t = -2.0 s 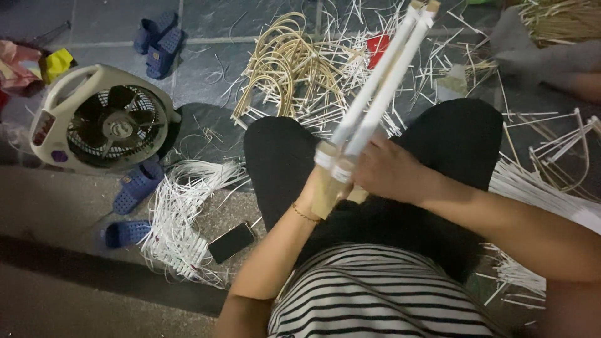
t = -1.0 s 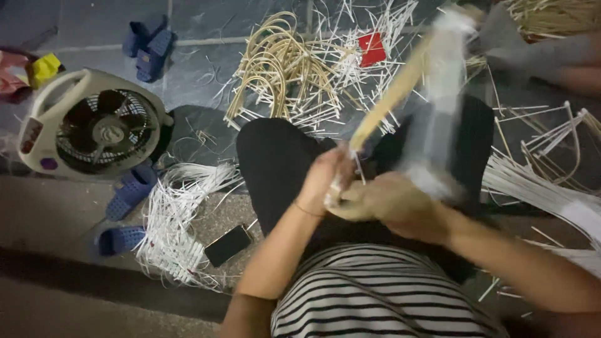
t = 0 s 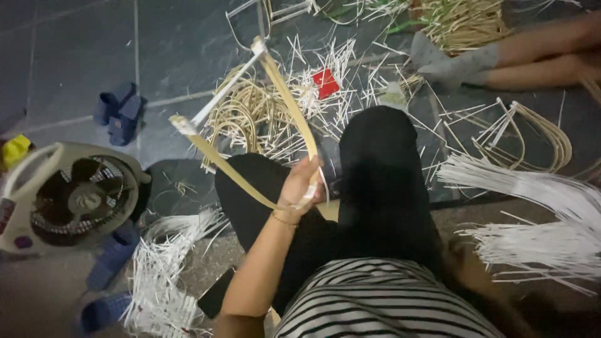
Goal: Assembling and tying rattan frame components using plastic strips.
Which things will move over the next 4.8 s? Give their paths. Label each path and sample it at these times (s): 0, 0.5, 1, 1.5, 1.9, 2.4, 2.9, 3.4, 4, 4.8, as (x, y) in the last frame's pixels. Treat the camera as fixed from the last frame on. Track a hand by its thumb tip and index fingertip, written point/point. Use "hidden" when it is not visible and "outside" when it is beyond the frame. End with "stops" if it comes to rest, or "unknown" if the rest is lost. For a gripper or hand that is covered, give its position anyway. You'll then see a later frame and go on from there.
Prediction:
U-shaped rattan frame with white bindings: (254, 131) (275, 164) (272, 126) (245, 135) (262, 141) (357, 135) (324, 88) hidden hidden hidden
green-handled scissors: hidden hidden (428, 245) (405, 233) (414, 241) (457, 260) hidden hidden hidden hidden
left hand: (315, 162)/(321, 168) (333, 171)/(339, 171) (359, 153)/(363, 151) (332, 148)/(331, 154) (349, 161)/(351, 162) (316, 175)/(307, 151) (288, 200)/(264, 177) (206, 206)/(204, 203) (255, 186)/(252, 190) (256, 181)/(253, 185)
right hand: (456, 228)/(454, 225) (451, 240)/(458, 232) (418, 262)/(439, 227) (399, 261)/(413, 219) (396, 241)/(407, 217) (457, 230)/(464, 223) (367, 70)/(367, 72) (374, 167)/(372, 136) (440, 208)/(451, 186) (451, 218)/(461, 194)

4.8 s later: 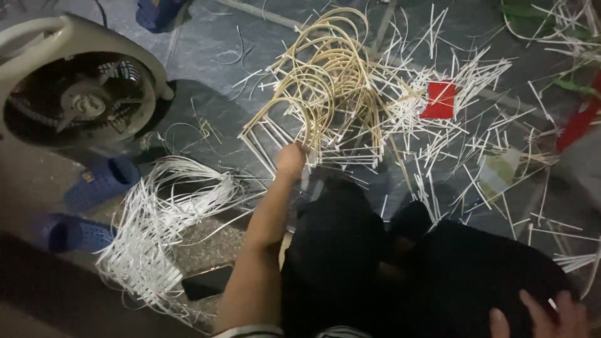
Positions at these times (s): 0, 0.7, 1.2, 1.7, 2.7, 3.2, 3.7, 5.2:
pair of rattan arches with white crossbars: (280, 127) (361, 199) (389, 260) (404, 254) (407, 243) (415, 246) (412, 248) (408, 260)
left hand: (306, 147)/(300, 148) (418, 299)/(414, 274) (335, 279)/(321, 249) (352, 241)/(355, 223) (348, 242)/(352, 223) (352, 245)/(357, 226) (351, 251)/(355, 231) (345, 263)/(349, 244)
right hand: (503, 310)/(529, 293) (359, 288)/(369, 273) (425, 295)/(463, 263) (437, 298)/(461, 268) (452, 280)/(464, 257) (459, 282)/(476, 259) (460, 281)/(473, 257) (455, 291)/(469, 264)

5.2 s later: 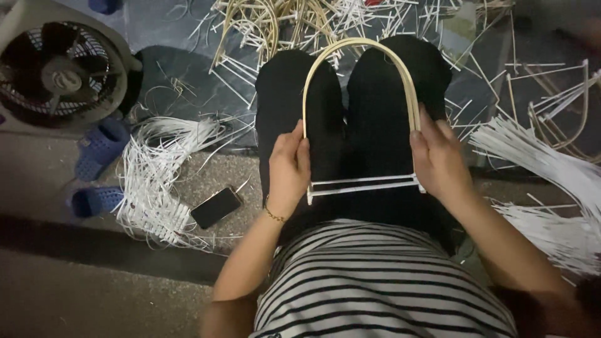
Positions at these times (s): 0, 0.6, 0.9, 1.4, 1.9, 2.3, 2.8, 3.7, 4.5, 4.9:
pair of rattan arches with white crossbars: (361, 120) (361, 116) (360, 113) (359, 112) (359, 111) (358, 110) (362, 114) (356, 118) (356, 84) (349, 103)
left hand: (304, 141)/(303, 123) (305, 137)/(302, 120) (302, 134)/(302, 116) (301, 134)/(300, 117) (304, 134)/(300, 117) (304, 134)/(300, 116) (305, 138)/(303, 121) (302, 142)/(298, 123) (299, 102)/(295, 84) (294, 107)/(298, 89)
right hand: (414, 136)/(420, 105) (412, 133)/(417, 101) (411, 132)/(415, 98) (411, 131)/(414, 98) (408, 131)/(415, 95) (406, 135)/(417, 95) (407, 146)/(414, 124) (403, 152)/(412, 123) (402, 105)/(412, 88) (398, 111)/(402, 97)

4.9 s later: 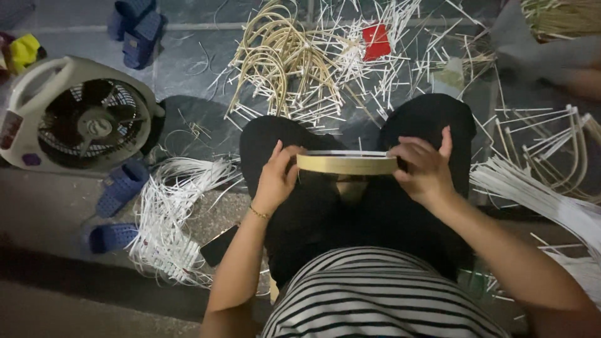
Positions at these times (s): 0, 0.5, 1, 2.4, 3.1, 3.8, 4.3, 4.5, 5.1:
pair of rattan arches with white crossbars: (347, 161) (352, 145) (351, 151) (349, 148) (383, 156) (367, 162) (368, 161) (369, 160) (370, 166)
white plastic tying strip: hidden hidden hidden hidden (377, 115) (348, 108) (438, 218) (445, 230) (438, 219)
left hand: (298, 164)/(301, 150) (303, 157)/(302, 140) (322, 144)/(327, 149) (317, 141)/(313, 135) (357, 157)/(357, 135) (346, 164)/(347, 143) (348, 164)/(335, 137) (348, 165)/(343, 145) (350, 170)/(349, 148)
right hand: (391, 169)/(393, 156) (389, 165)/(402, 155) (385, 153)/(379, 138) (533, 199)/(533, 198) (415, 109)/(407, 110) (353, 127)/(348, 129) (377, 210)/(377, 209) (373, 213)/(374, 211) (367, 198)/(367, 194)

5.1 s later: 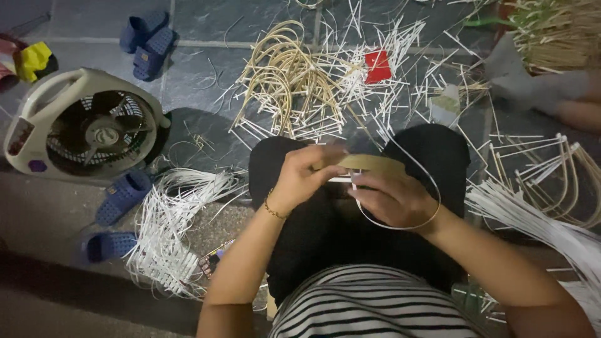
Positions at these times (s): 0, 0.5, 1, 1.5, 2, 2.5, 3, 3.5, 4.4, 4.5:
white plastic tying strip: (424, 221) (362, 125) (353, 182) (405, 175) (405, 104) (358, 212) (394, 145) (359, 185) (368, 128) (352, 190)
left hand: (342, 171)/(342, 150) (353, 186)/(354, 166) (345, 178)/(350, 163) (349, 186)/(355, 169) stops
right hand: (356, 198)/(357, 193) (355, 144)/(364, 148) (360, 193)/(355, 188) (366, 156)/(375, 158) (395, 102)/(394, 112) (357, 208)/(353, 203) (353, 143)/(362, 145) (367, 206)/(355, 204) (392, 144)/(396, 147) (367, 196)/(364, 194)

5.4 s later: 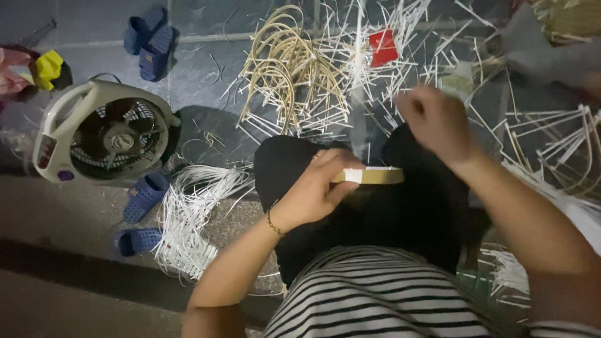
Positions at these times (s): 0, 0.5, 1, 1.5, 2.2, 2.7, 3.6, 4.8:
white plastic tying strip: (358, 131) (366, 215) (322, 134) (352, 217) (383, 94) (355, 204) (405, 214) (369, 155)
left hand: (356, 184)/(361, 164) (351, 186)/(355, 168) (340, 184)/(343, 170) (350, 174)/(353, 159) (360, 180)/(365, 156) (352, 176)/(357, 163) (363, 183)/(346, 160) (369, 182)/(344, 154)
right hand: (389, 112)/(394, 115) (358, 209)/(354, 201) (329, 152)/(342, 154) (353, 201)/(346, 195) (365, 143)/(366, 154) (365, 199)/(357, 195) (389, 141)/(380, 133) (355, 162)/(357, 152)

